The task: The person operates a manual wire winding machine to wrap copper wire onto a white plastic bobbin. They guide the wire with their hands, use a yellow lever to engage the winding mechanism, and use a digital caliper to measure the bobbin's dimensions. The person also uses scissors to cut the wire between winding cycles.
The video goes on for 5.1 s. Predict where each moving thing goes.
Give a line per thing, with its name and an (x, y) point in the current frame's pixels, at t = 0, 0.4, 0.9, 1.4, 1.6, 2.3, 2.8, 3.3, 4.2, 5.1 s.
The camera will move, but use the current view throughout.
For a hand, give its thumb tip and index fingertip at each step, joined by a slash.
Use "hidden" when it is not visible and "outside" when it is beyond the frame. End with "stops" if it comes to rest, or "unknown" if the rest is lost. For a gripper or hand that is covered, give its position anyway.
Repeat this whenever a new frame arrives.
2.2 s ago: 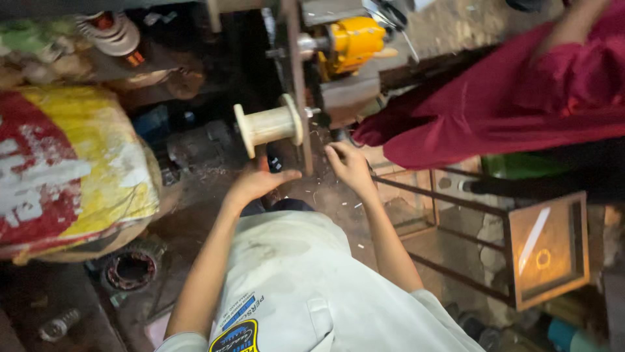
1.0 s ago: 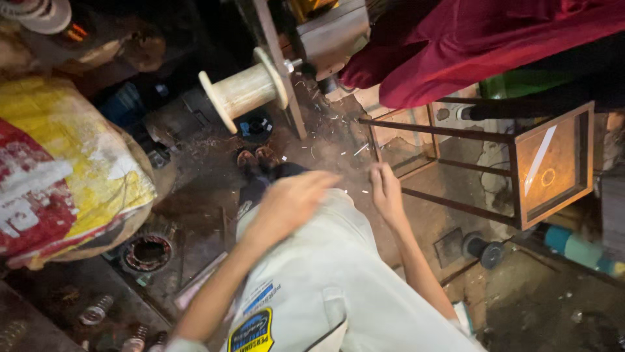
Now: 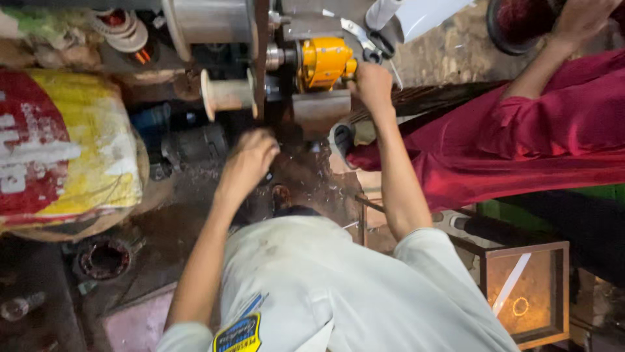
metal winding arm with two white bobbins: (256, 57) (239, 62) (221, 63) (202, 63) (196, 62) (242, 50) (295, 47) (295, 47) (302, 34) (301, 36)
yellow crank handle with wooden grip: (353, 70) (346, 79) (294, 102) (325, 83) (322, 86) (365, 86) (361, 80) (361, 80) hidden hidden
thin copper wire: hidden hidden hidden hidden hidden hidden hidden (250, 128) (279, 70) hidden
left hand: (277, 153)/(274, 149) (272, 145)/(269, 141) (254, 161)/(249, 159) unknown
right hand: (349, 85)/(360, 78) (342, 87)/(352, 83) (301, 111)/(303, 102) (330, 94)/(334, 89) (327, 97)/(329, 91) (363, 96)/(367, 86) (359, 128)/(355, 109) (290, 136)/(290, 133) (326, 74)/(320, 70) (335, 16)/outside

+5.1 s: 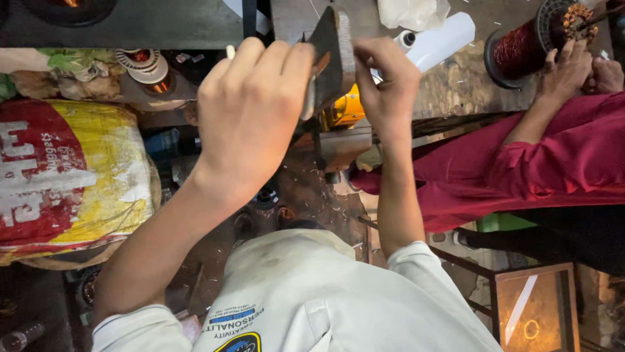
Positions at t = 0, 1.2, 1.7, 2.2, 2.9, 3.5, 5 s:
metal winding arm with two white bobbins: (320, 78) (311, 87) (295, 66) (285, 71) (295, 57) (278, 77) (290, 90)
yellow crank handle with wooden grip: hidden hidden (370, 110) (357, 109) (359, 124) (381, 113) (384, 115)
left hand: (296, 73)/(296, 62) (282, 169)/(284, 162) (267, 188)/(272, 189) (262, 193)/(266, 196) (270, 215)/(275, 219) (270, 218)/(275, 222) (269, 229)/(274, 232)
right hand: (357, 66)/(354, 52) (340, 83)/(339, 63) (375, 106)/(370, 91) (363, 117)/(365, 117) (362, 138)/(366, 131) (401, 97)/(403, 106) (403, 83)/(409, 102)

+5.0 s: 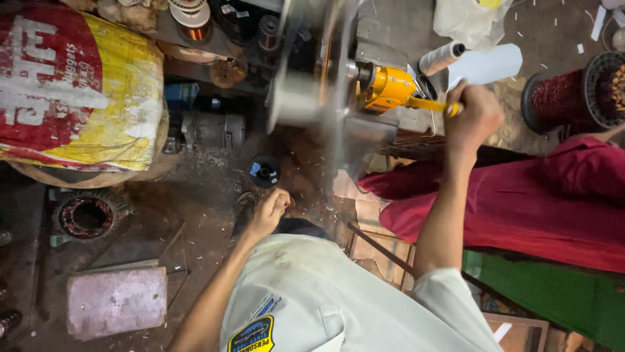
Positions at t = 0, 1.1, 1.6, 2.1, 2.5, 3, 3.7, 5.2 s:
metal winding arm with two white bobbins: (337, 70) (341, 67) (340, 57) (334, 70) (340, 59) (334, 68) (336, 54) (339, 55)
yellow crank handle with wooden grip: (435, 106) (437, 91) (405, 98) (442, 81) (411, 94) (439, 89) (414, 119) (408, 83)
thin copper wire: (323, 68) hidden (325, 50) (320, 73) hidden hidden hidden (324, 48)
right hand: (459, 82)/(459, 102) (463, 66)/(463, 79) (406, 102)/(407, 105) (457, 63)/(457, 69) (405, 99)/(406, 99) (464, 61)/(462, 76) (425, 121)/(425, 126) (410, 67)/(411, 70)

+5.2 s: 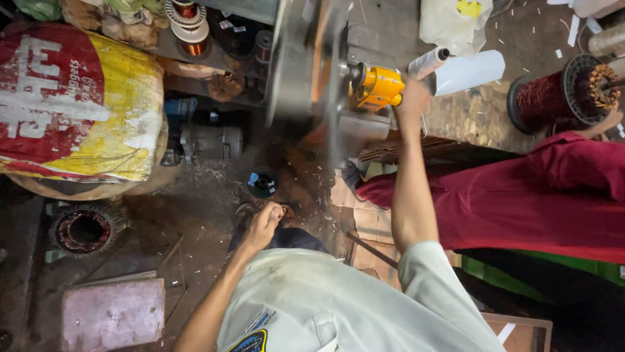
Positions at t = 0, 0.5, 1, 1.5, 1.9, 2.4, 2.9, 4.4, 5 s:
yellow crank handle with wooden grip: (398, 96) (417, 123) (404, 88) (414, 129) (415, 76) (398, 134) (415, 74) (403, 132) (411, 79)
thin copper wire: (318, 64) (318, 70) (316, 59) (318, 68) (318, 74) (315, 69) (320, 68) (317, 68) (322, 77)
right hand: (400, 81)/(400, 84) (430, 119)/(430, 126) (402, 78)/(403, 81) (428, 124)/(428, 135) (423, 63)/(421, 66) (407, 137)/(408, 144) (423, 60)/(422, 62) (414, 132)/(415, 141) (415, 69)/(415, 71)

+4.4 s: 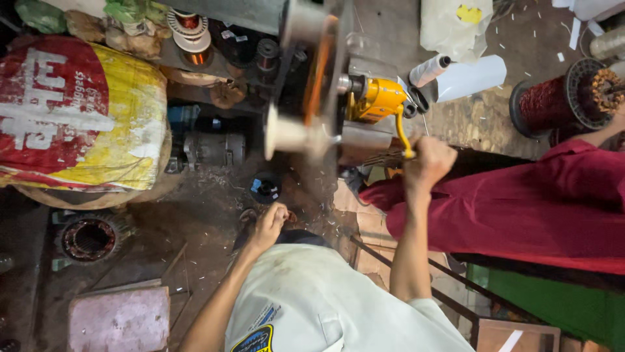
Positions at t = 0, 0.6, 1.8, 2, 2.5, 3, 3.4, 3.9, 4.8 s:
metal winding arm with two white bobbins: (332, 81) (335, 85) (344, 93) (339, 87) (339, 89) (334, 89) (332, 88) (327, 82) (332, 82)
yellow crank handle with wooden grip: (403, 137) (411, 84) (431, 111) (433, 95) (418, 83) (406, 92) (401, 120) stops
thin copper wire: (317, 73) (323, 82) (336, 79) (323, 79) (325, 87) (319, 85) (318, 80) (321, 74) (313, 81)
right hand: (414, 137)/(416, 146) (415, 74)/(415, 76) (443, 108)/(453, 106) (447, 90)/(455, 82) (426, 81)/(437, 72) (408, 98)/(409, 83) (392, 126)/(392, 122) (394, 131)/(392, 124) (395, 140)/(397, 128)

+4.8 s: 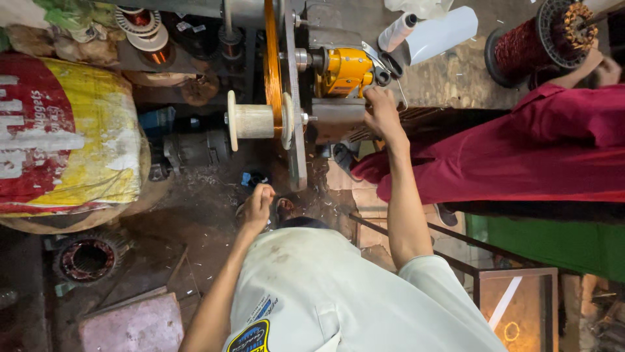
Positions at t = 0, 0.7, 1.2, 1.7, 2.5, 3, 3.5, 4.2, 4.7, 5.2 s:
left hand: (267, 189)/(271, 192) (273, 212)/(276, 210) (269, 94)/(274, 88) (284, 97)/(284, 94) (269, 118)/(268, 114) (268, 118)/(267, 111) (266, 119)/(265, 113) (275, 113)/(276, 108) (278, 107)/(280, 102) (277, 99)/(280, 86)
right hand: (366, 109)/(366, 97) (280, 192)/(277, 176) (281, 191)/(275, 186) (288, 186)/(280, 180) (404, 78)/(398, 83) (377, 55)/(378, 50) (332, 30)/(336, 28) (427, 37)/(400, 7) (327, 71)/(309, 49) (304, 67)/(295, 49)

